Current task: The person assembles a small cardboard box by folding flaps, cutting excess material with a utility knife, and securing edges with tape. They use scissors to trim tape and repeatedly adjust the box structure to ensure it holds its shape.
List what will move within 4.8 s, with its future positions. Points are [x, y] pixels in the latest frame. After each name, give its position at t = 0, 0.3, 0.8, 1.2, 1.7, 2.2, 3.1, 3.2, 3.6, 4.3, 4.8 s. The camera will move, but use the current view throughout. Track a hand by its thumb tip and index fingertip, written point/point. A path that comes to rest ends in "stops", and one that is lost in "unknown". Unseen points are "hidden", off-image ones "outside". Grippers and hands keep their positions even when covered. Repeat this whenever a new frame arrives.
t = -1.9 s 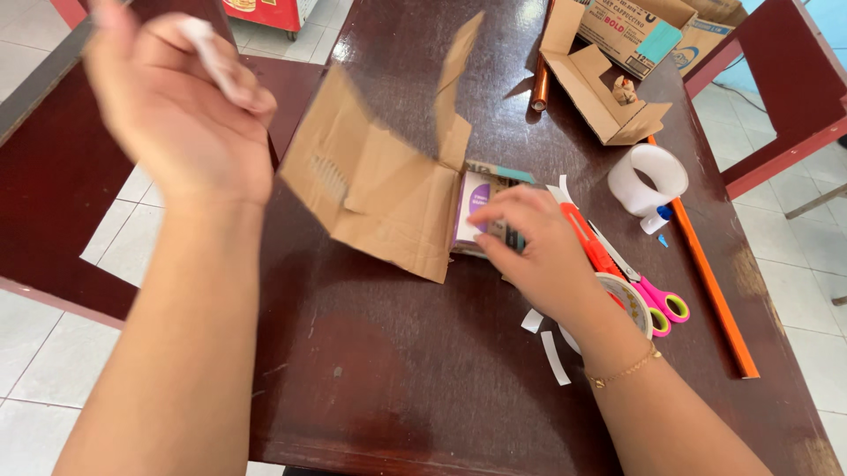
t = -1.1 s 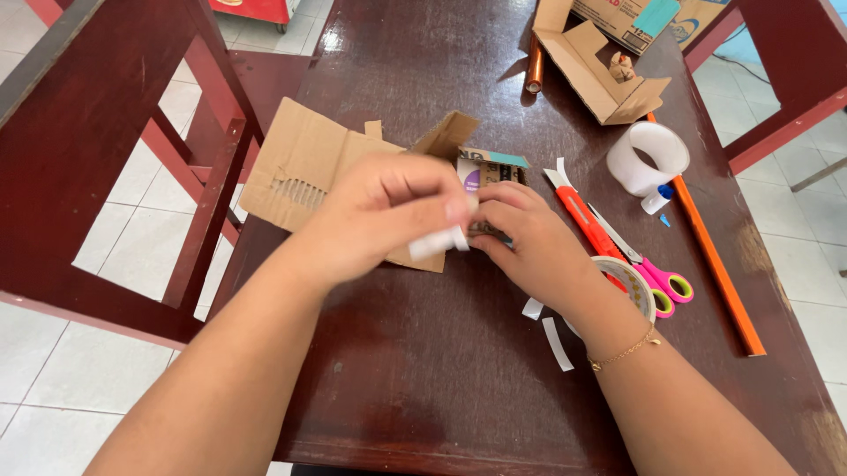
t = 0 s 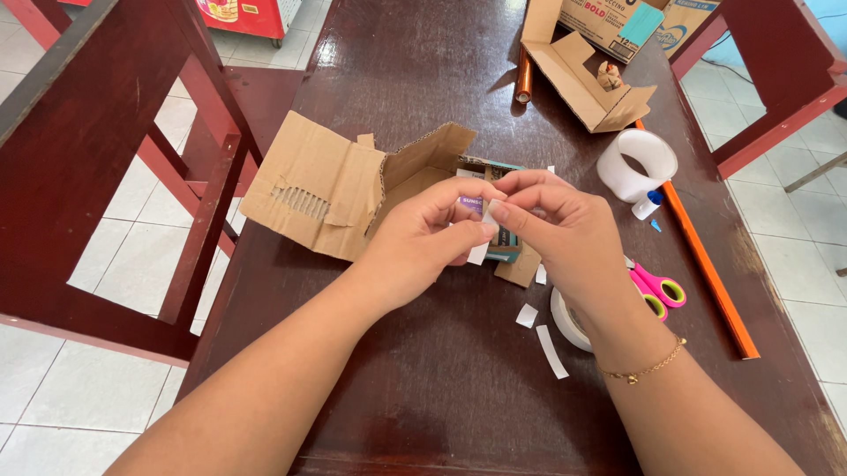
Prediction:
small cardboard box with open flaps: [450, 205] [450, 205] [457, 198] [463, 187] [466, 179] [476, 157] [474, 158] [475, 158] stops
white double-sided tape strip: [483, 238] [507, 203] [508, 126] [563, 102] [568, 97] [553, 137] [595, 128] stops
white tape backing strip: hidden hidden [473, 231] [505, 212] [511, 207] [522, 174] stops
left hand: [492, 227]/[506, 199] [436, 171]/[452, 145] [453, 222]/[444, 222] [466, 212]/[464, 221] [476, 234]/[472, 224] [476, 210]/[481, 201] [480, 214]/[485, 206] stops
right hand: [497, 211]/[493, 217] [528, 199]/[526, 196] [495, 232]/[526, 126] [534, 206]/[573, 122] [538, 188]/[589, 107] [506, 213]/[571, 147] [500, 220]/[606, 156] [500, 219]/[605, 155] [501, 220]/[607, 155] [502, 218]/[604, 154] [500, 219]/[612, 149]

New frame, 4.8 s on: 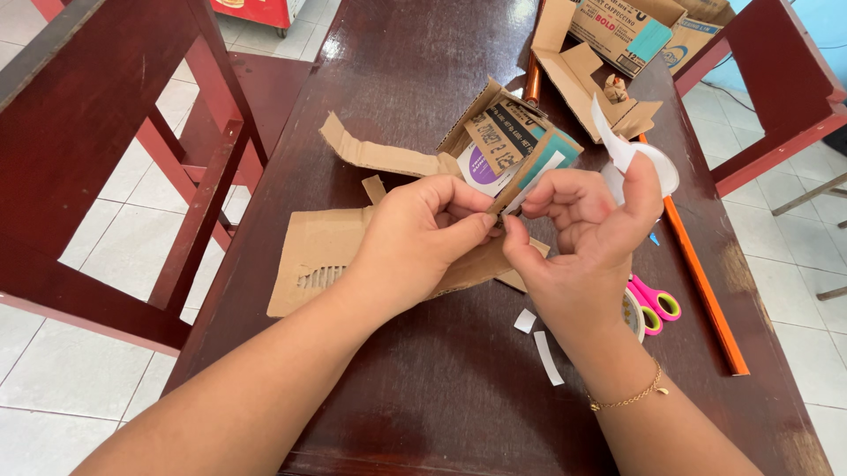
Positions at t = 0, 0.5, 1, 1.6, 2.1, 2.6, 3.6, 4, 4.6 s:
small cardboard box with open flaps: [494, 159] [493, 149] [491, 147] [490, 147] [492, 146] [446, 204] [451, 212] stops
white double-sided tape strip: [610, 138] [605, 150] [607, 157] [600, 154] [621, 142] [769, 94] [503, 195] [596, 165] [553, 144]
white tape backing strip: [535, 180] [533, 168] [538, 167] [538, 167] [537, 167] [503, 267] [541, 275] [557, 279] [557, 279]
left hand: [488, 219]/[492, 212] [489, 209]/[493, 207] [494, 217]/[498, 211] [494, 216]/[499, 209] [487, 209]/[489, 204] [448, 241]/[447, 236] [439, 258]/[424, 252] [464, 230]/[427, 209] [468, 226]/[436, 171]
right hand: [507, 225]/[627, 161] [504, 223]/[614, 172] [511, 219]/[611, 175] [514, 221]/[605, 172] [534, 212]/[626, 160] [653, 167]/[761, 114] [495, 280]/[509, 195] [557, 241]/[607, 173] [519, 207]/[560, 151]

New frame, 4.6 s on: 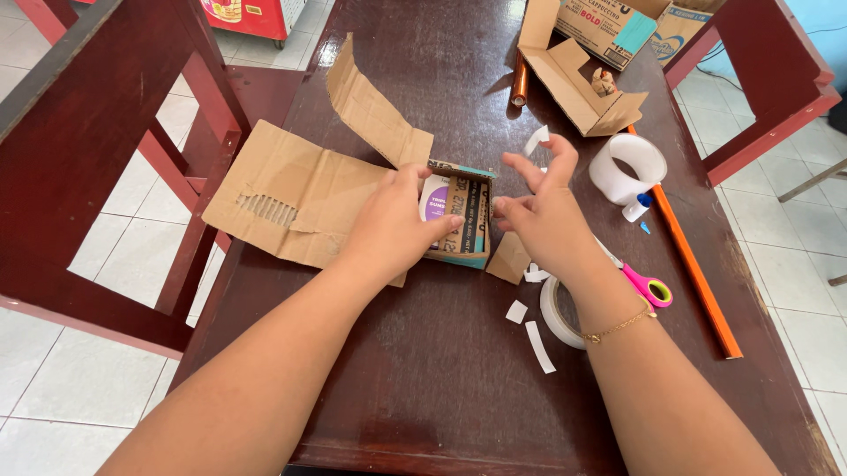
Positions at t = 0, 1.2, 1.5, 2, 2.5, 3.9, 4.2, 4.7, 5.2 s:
small cardboard box with open flaps: [437, 209] [436, 215] [434, 213] [435, 215] [428, 216] [442, 203] [448, 200] [427, 221] [409, 214]
white double-sided tape strip: [536, 139] [495, 153] [489, 155] [484, 158] [488, 157] [550, 141] [528, 131] [494, 130] [485, 146]
left hand: [456, 221]/[424, 170] [457, 224]/[452, 183] [458, 224]/[452, 183] [448, 202]/[453, 181] [377, 137]/[372, 144] [461, 164]/[435, 133] [472, 186]/[430, 122] [452, 316]/[433, 286] [449, 287]/[381, 235]
right hand: [506, 201]/[543, 145] [494, 218]/[505, 157] [489, 215]/[495, 156] [492, 216]/[494, 158] [492, 220]/[498, 157] [503, 203]/[550, 145] [480, 204]/[529, 143] [466, 197]/[502, 131] [467, 209]/[490, 145]

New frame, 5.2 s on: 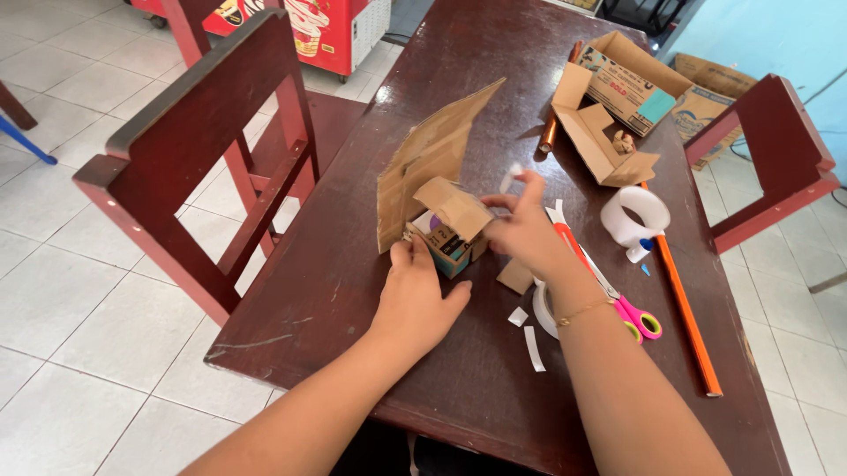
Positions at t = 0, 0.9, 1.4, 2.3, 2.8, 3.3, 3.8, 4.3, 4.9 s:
small cardboard box with open flaps: [439, 222] [420, 211] [416, 209] [407, 210] [408, 210] [410, 209] [408, 207] [417, 218] [415, 237]
white double-sided tape strip: [511, 176] [492, 188] [481, 189] [467, 194] [464, 193] [463, 194] [463, 193] [479, 184] [461, 191]
left hand: [464, 287]/[414, 236] [388, 203]/[379, 233] [381, 199]/[366, 232] [364, 219]/[334, 204] [376, 197]/[370, 209] [371, 205]/[340, 203] [386, 191]/[374, 197] [388, 220]/[387, 225] [373, 263]/[380, 218]
right hand: [489, 226]/[515, 176] [445, 245]/[501, 182] [431, 256]/[487, 189] [432, 256]/[474, 194] [432, 257]/[474, 193] [431, 256]/[471, 194] [431, 257]/[473, 193] [412, 242]/[490, 185] [406, 273]/[476, 191]

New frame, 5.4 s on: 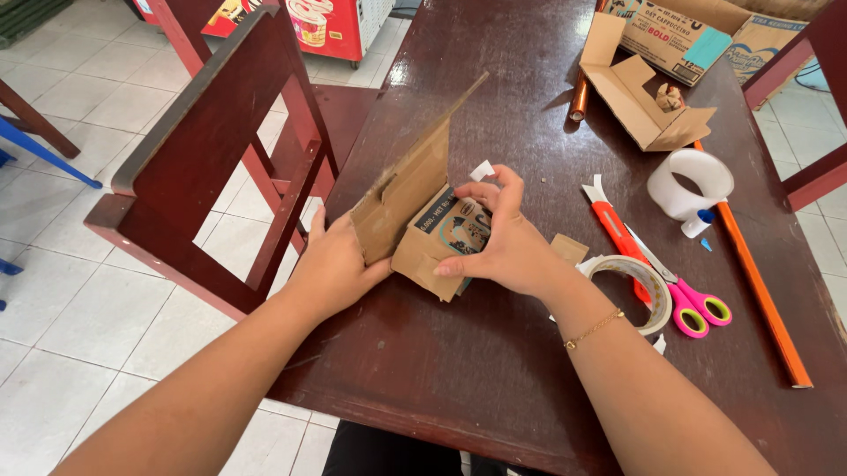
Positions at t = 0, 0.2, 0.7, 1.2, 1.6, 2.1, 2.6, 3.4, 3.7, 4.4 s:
small cardboard box with open flaps: [437, 231] [437, 231] [440, 301] [466, 278] [490, 259] [504, 238] [502, 244] [460, 250] [451, 243] [470, 249]
white double-sided tape strip: [482, 171] [477, 169] [481, 221] [523, 229] [532, 204] [556, 191] [543, 199] [567, 190] [551, 194] [535, 173]
left hand: [393, 262]/[396, 225] [391, 265]/[402, 239] [399, 326]/[415, 293] [430, 306]/[432, 282] [456, 289]/[442, 230] [492, 274]/[511, 229] [478, 299]/[507, 243] [400, 307]/[393, 279] [475, 304]/[427, 275] [475, 278]/[413, 213]
right hand: [439, 269]/[491, 166] [444, 272]/[492, 163] [451, 307]/[493, 215] [470, 309]/[531, 219] [499, 292]/[542, 202] [510, 286]/[562, 190] [532, 311]/[559, 202] [519, 267]/[579, 190] [498, 271]/[561, 194] [497, 215]/[540, 167]

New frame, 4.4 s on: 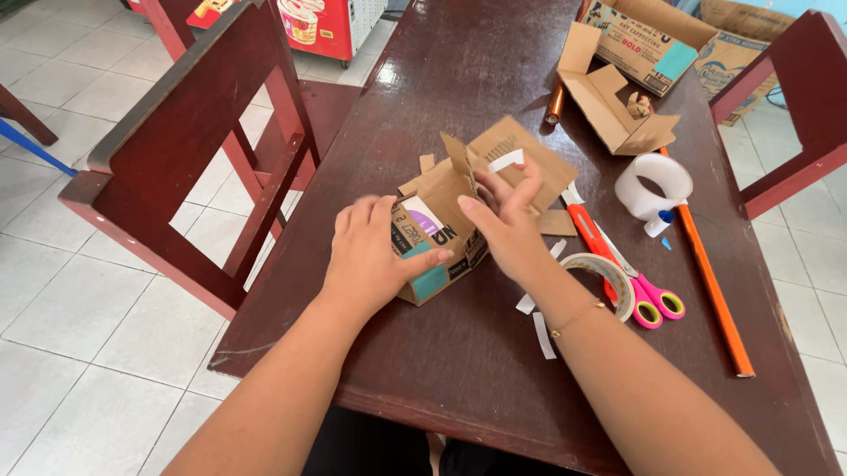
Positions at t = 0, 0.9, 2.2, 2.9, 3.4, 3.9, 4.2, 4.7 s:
small cardboard box with open flaps: [443, 231] [408, 241] [431, 241] [441, 188] [447, 176] [457, 183] [459, 165] [462, 166]
white double-sided tape strip: [506, 160] [419, 226] [546, 227] [555, 188] [464, 236] [515, 206] [486, 197] [467, 214]
left hand: [446, 258]/[389, 195] [368, 216]/[366, 198] [378, 288]/[385, 253] [453, 233]/[446, 183] [462, 211]/[433, 187] [472, 215]/[439, 193] [462, 180]/[443, 175] [462, 176]/[449, 185]
right hand: [469, 199]/[511, 155] [425, 286]/[416, 212] [477, 271]/[540, 220] [555, 209]/[568, 183] [483, 271]/[475, 228] [535, 208]/[533, 199] [513, 195]/[505, 188] [486, 214]/[482, 205]

